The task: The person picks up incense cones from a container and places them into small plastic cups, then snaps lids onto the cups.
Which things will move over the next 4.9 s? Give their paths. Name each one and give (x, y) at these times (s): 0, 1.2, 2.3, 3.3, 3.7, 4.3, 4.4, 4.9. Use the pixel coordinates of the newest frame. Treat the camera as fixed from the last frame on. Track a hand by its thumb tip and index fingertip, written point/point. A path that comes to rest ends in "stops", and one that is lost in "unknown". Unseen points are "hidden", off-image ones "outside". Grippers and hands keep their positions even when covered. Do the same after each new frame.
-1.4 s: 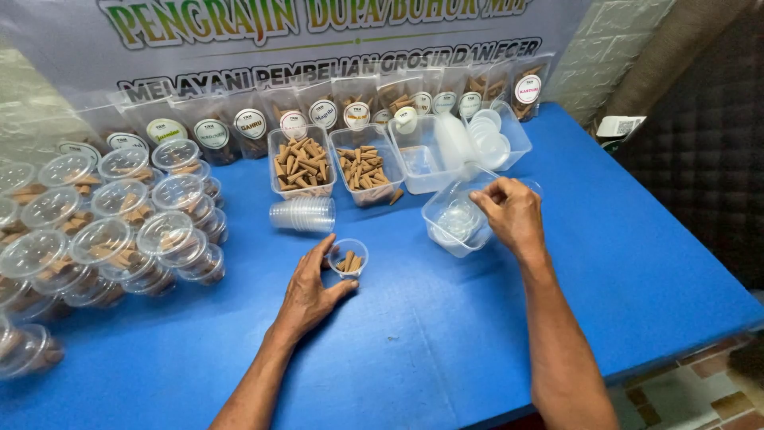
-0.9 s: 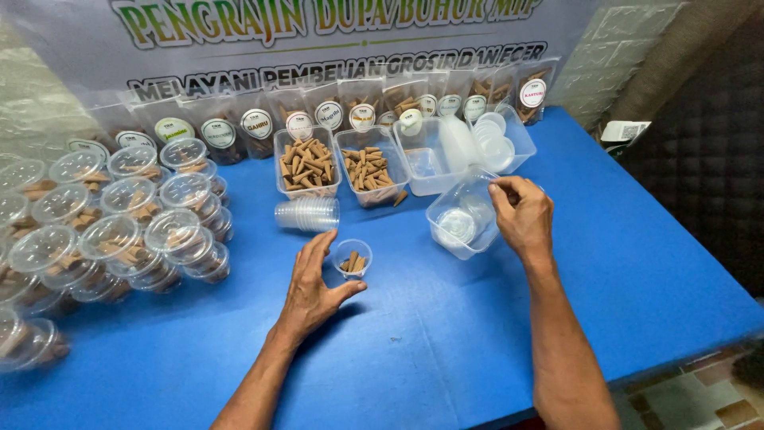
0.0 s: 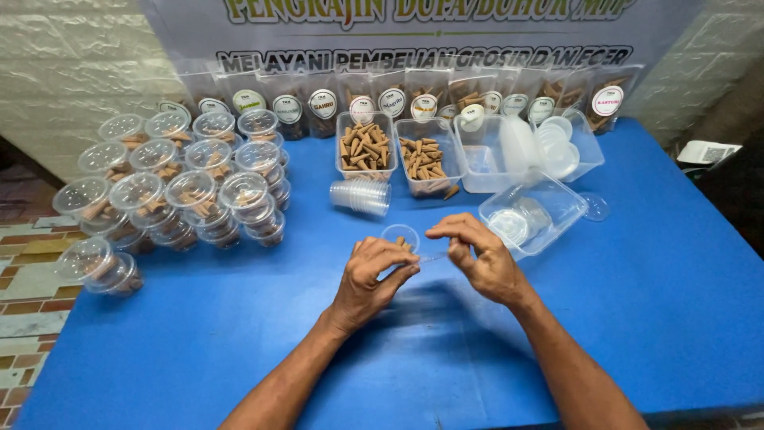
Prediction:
clear round plastic lid: (432, 257) (416, 273) (416, 278) (421, 279) (424, 282) (417, 280) stops
left hand: (418, 264)/(419, 260) (416, 278)/(407, 277) stops
right hand: (445, 242)/(428, 234) (420, 265)/(416, 272) (425, 268)/(422, 275) (432, 261)/(429, 274) (431, 262)/(426, 274) (424, 272)/(423, 279) (433, 262)/(432, 272) (426, 272)/(424, 276)

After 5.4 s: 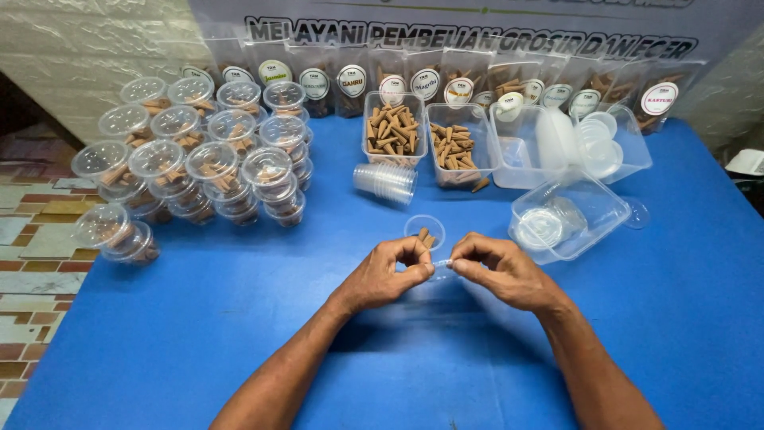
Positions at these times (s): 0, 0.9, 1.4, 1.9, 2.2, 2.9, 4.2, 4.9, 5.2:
clear round plastic lid: (442, 268) (427, 233) (432, 234) (429, 232) (428, 232) (432, 227) (439, 232) (432, 238) (436, 231)
left hand: (433, 269)/(429, 269) (431, 259)/(417, 207) (436, 267)/(429, 209) (433, 251)/(426, 208) (432, 250)/(426, 209) (427, 236)/(422, 205) (427, 233)/(424, 211) (421, 229)/(420, 211) (428, 235)/(421, 207)
right hand: (455, 264)/(449, 268) (450, 246)/(451, 233) (446, 244)/(453, 232) (447, 238)/(451, 229) (448, 238)/(451, 229) (439, 243)/(448, 217) (437, 245)/(444, 211) (440, 242)/(440, 217) (442, 244)/(454, 216)

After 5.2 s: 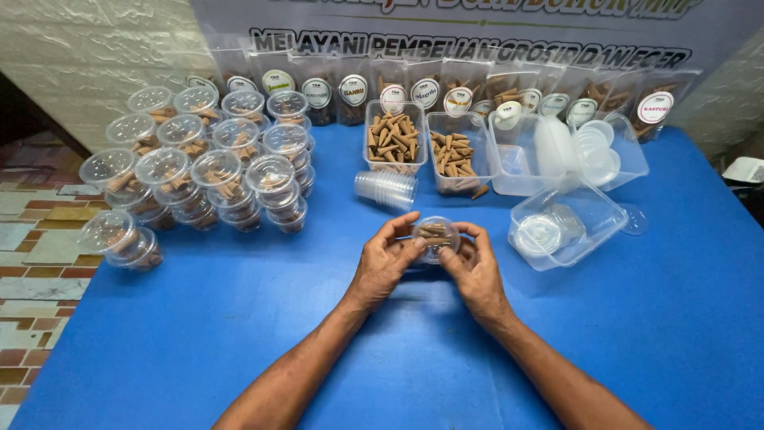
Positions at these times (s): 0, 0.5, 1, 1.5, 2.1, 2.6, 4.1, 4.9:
left hand: (426, 242)/(420, 214) (426, 240)/(420, 212) (423, 235)/(418, 216) (424, 233)/(419, 211) (425, 235)/(421, 215) (429, 241)/(424, 213) (428, 260)/(424, 234) (421, 268)/(417, 247)
right hand: (440, 250)/(452, 223) (439, 250)/(448, 220) (447, 242)/(442, 217) (450, 240)/(446, 219) (437, 253)/(448, 225) (441, 243)/(440, 211) (458, 234)/(447, 230) (439, 267)/(445, 247)

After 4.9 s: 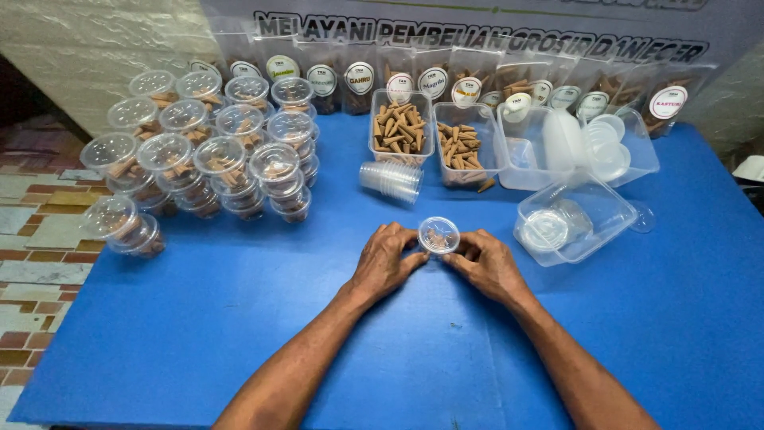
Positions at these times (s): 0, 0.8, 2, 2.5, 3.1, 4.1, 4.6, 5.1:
small clear cup of incense cones: (438, 239) (243, 253) (117, 208) (117, 207) (112, 187) stops
clear round plastic lid: (438, 234) (236, 249) (105, 202) (106, 199) (101, 177) stops
stack of empty clear cups: (392, 180) (392, 180) (392, 180) (392, 180) (392, 180) (392, 180) (392, 180) (405, 164)
left hand: (426, 260)/(422, 239) (252, 273)/(237, 259) (127, 231)/(103, 222) (122, 233)/(97, 224) (201, 210)/(197, 203) (444, 231)/(441, 228) (437, 230)/(436, 227) (404, 199)/(398, 181)
right hand: (444, 259)/(451, 240) (265, 261)/(265, 239) (156, 217)/(151, 198) (160, 217)/(159, 194) (285, 246)/(280, 224) (463, 229)/(467, 218) (458, 231)/(463, 222) (417, 191)/(426, 176)

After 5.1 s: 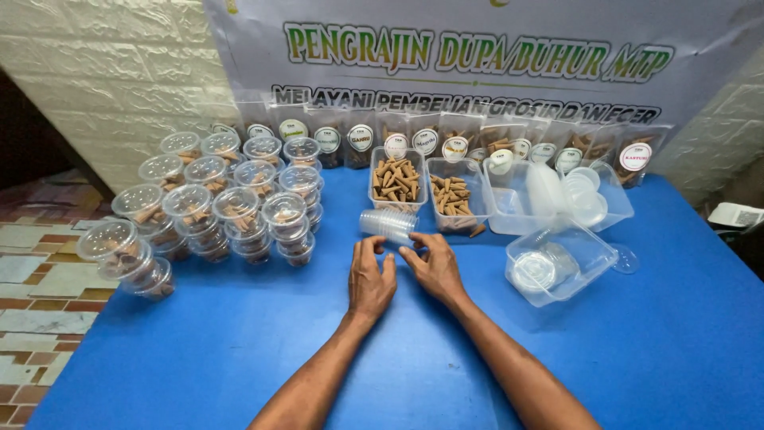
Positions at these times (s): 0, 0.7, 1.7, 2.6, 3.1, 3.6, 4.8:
small clear plastic cup: hidden (418, 235) (431, 274) (426, 276) stops
left hand: (389, 258)/(383, 241) (393, 257)/(392, 240) (417, 296)/(421, 252) (430, 302)/(418, 256) (422, 304)/(413, 259) stops
right hand: (402, 250)/(411, 236) (407, 245)/(419, 249) (430, 296)/(443, 250) (436, 296)/(441, 257) (457, 209)/(455, 199) (441, 229)/(441, 217) (440, 213)/(438, 209)

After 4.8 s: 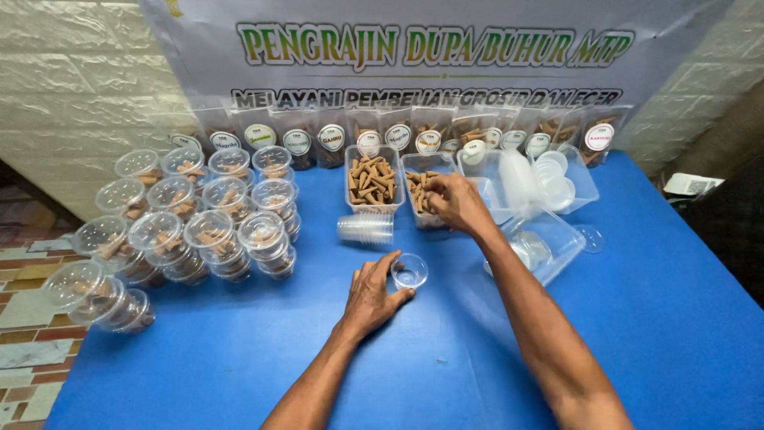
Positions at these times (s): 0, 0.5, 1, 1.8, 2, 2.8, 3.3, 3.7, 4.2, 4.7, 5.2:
brown incense cone: (424, 198) (409, 279) (404, 275) stops
brown incense cone: hidden hidden hidden hidden hidden hidden (413, 237) (412, 247) (411, 259) (410, 271) (410, 271)
right hand: (422, 201)/(420, 197) (414, 274)/(413, 269) (430, 260)/(424, 257) (440, 206)/(438, 199) (437, 185)/(431, 176) (429, 187)/(427, 185) (411, 231)/(412, 223) (403, 267)/(405, 263) (419, 274)/(420, 246) (419, 288)/(416, 260) (436, 224)/(432, 213)

